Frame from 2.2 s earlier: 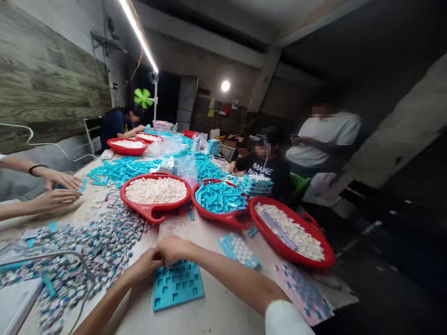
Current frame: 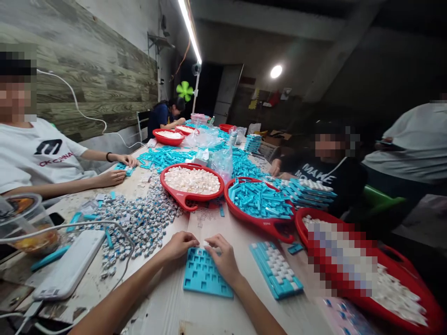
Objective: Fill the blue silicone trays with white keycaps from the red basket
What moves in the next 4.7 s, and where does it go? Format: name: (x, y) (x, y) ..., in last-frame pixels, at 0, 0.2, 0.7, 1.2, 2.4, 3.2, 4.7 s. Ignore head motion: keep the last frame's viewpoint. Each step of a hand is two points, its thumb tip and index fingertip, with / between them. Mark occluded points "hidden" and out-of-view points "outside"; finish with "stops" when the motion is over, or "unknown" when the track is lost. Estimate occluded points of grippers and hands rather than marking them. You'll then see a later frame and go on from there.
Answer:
blue silicone tray: (207, 273) (207, 272) (205, 279) (204, 278) (204, 284) stops
left hand: (199, 241)/(198, 246) (200, 243)/(198, 248) (200, 251)/(197, 253) (200, 251)/(196, 254) (199, 255)/(197, 257) stops
right hand: (206, 245)/(204, 243) (202, 251)/(200, 249) (199, 259)/(199, 255) (200, 259)/(199, 255) (200, 264)/(198, 257) stops

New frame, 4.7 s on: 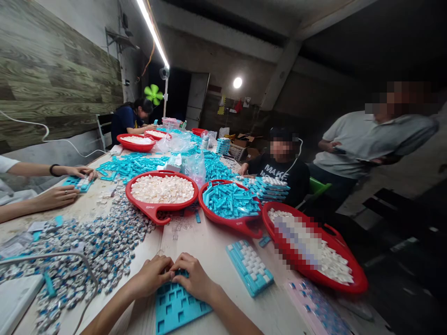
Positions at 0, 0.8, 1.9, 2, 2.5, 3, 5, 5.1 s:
blue silicone tray: (182, 303) (183, 288) (183, 289) (184, 290) (185, 289) (182, 293) (184, 278) (182, 274)
white keycap: hidden (177, 258) (173, 265) (174, 268) hidden hidden (174, 258) (172, 256)
left hand: (173, 273)/(170, 275) (166, 270)/(172, 264) (172, 263)/(173, 265) (172, 263)/(173, 265) (170, 263)/(173, 266) (171, 265)/(171, 267) (174, 260)/(179, 254) (172, 258)/(179, 251)
right hand: (172, 280)/(169, 275) (177, 261)/(175, 259) (174, 271)/(174, 268) (174, 270)/(174, 268) (174, 265)/(174, 264) (177, 269)/(173, 270) (173, 263)/(176, 250) (174, 263)/(178, 251)

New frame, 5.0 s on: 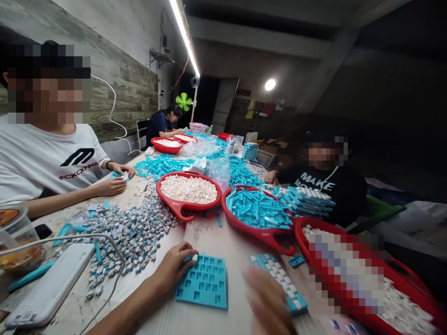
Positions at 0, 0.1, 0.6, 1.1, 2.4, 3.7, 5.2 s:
blue silicone tray: (203, 280) (201, 276) (197, 260) (198, 264) (195, 280) (195, 283) (194, 285)
white keycap: hidden hidden hidden hidden (202, 196) (206, 256) hidden
left hand: (195, 259)/(200, 254) (193, 256)/(200, 251) (197, 267)/(192, 231) (201, 271)/(201, 255) (185, 242)/(184, 245) (193, 262)/(199, 259) (189, 261)/(198, 262)
right hand: (195, 261)/(197, 249) (195, 262)/(199, 251) (195, 259)/(202, 251) (199, 262)/(202, 258) (201, 197)/(203, 196) (209, 255)/(208, 258) (204, 264)/(201, 267)

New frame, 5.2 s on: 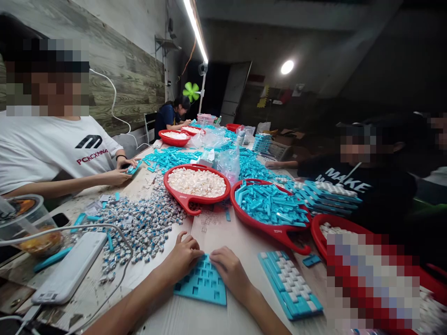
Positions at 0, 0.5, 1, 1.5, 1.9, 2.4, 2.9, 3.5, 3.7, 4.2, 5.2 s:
blue silicone tray: (203, 279) (202, 279) (204, 282) (207, 287) stops
white keycap: hidden hidden (209, 254) (200, 259) (205, 261) (205, 260) stops
left hand: (198, 255)/(206, 256) (198, 256)/(203, 258) (195, 266)/(203, 249) (202, 268)/(206, 259) (205, 255)/(206, 260) (205, 254)/(205, 259) (204, 264)/(206, 260) (204, 264)/(205, 260) unknown

